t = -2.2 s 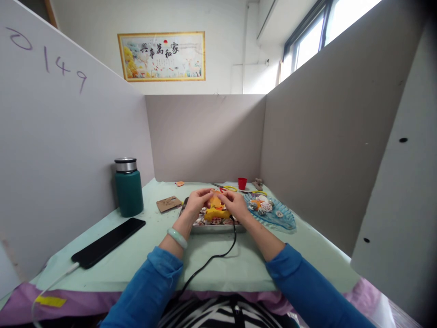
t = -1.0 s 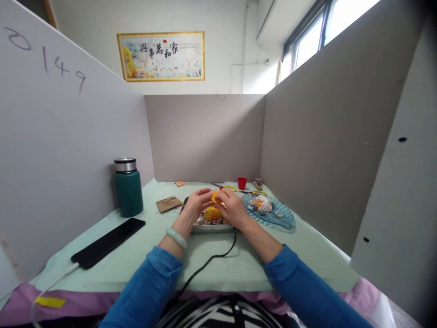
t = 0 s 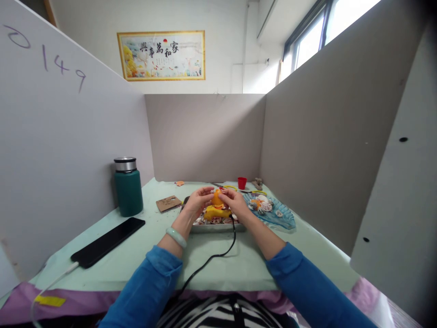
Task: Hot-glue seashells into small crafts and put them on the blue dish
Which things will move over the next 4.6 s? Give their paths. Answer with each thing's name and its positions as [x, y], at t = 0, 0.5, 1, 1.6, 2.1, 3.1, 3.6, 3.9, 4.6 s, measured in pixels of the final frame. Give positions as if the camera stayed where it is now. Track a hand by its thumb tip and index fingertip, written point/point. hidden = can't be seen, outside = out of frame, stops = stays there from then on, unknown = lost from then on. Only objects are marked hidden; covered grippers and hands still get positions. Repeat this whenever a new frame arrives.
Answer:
left hand: [215, 195]/[213, 190] [215, 193]/[215, 195] [215, 194]/[216, 192] [217, 196]/[218, 196] [216, 196]/[216, 196] [214, 193]/[214, 191] [215, 195]/[211, 191] [214, 195]/[208, 190] [220, 197]/[217, 199]

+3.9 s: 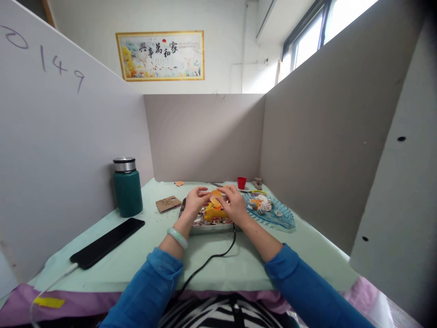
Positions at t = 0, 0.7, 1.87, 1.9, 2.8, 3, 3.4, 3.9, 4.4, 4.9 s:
left hand: [214, 195]/[208, 190] [219, 197]/[217, 200] stops

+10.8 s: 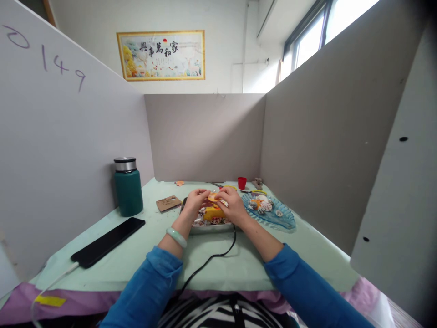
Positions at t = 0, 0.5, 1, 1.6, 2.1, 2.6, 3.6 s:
right hand: [217, 201]/[215, 199] [223, 192]/[223, 195] [223, 194]/[220, 188] [222, 194]/[221, 189] [222, 196]/[220, 189] stops

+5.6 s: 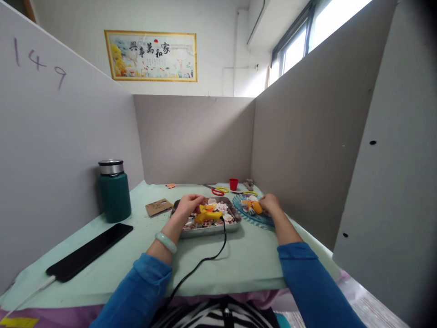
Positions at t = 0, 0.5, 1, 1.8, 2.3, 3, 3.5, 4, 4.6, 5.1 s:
yellow hot glue gun: [208, 215] [208, 215] [208, 215] [208, 215] [208, 215] [207, 215] [219, 184] [227, 189] [225, 190] [223, 192]
left hand: [206, 197]/[205, 201] [206, 198]/[205, 201] [206, 197]/[205, 202] [206, 198]/[205, 202] [205, 198]/[206, 201] [200, 197]/[199, 204] [196, 196]/[196, 201] [194, 214]/[195, 214] [189, 223]/[191, 219] [189, 219]/[192, 216]

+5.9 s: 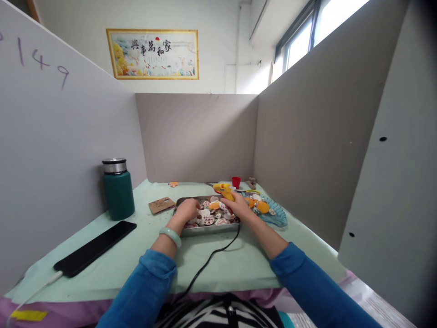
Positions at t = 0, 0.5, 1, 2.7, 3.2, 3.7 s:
yellow hot glue gun: [225, 190] [224, 187] hidden hidden [220, 188] [216, 192]
small pale seashell: hidden hidden [208, 205] [211, 198] [199, 196] [195, 192]
left hand: [196, 214]/[200, 210] [197, 215]/[199, 214] [205, 207]/[206, 206] [210, 198]/[208, 198] [201, 191]/[198, 194] [197, 190]/[194, 192]

